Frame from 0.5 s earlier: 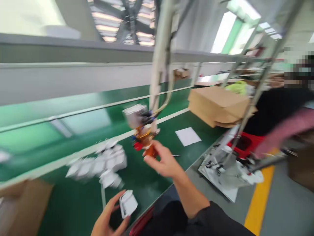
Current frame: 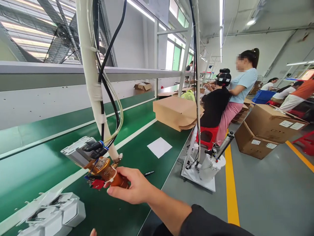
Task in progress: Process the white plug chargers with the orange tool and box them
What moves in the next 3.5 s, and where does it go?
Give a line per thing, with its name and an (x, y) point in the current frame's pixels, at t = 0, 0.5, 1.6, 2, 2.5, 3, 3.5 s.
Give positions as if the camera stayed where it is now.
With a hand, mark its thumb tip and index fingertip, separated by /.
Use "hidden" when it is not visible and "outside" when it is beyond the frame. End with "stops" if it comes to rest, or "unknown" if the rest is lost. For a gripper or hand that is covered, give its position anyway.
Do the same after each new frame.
orange glue dispenser tool: (102, 169) (111, 171) (98, 180) (98, 181) (88, 186) (86, 187) (110, 167)
right hand: (100, 202)/(109, 185) (107, 204)/(116, 192) outside/(82, 223) outside/(82, 223) outside outside (89, 216)/(106, 196)

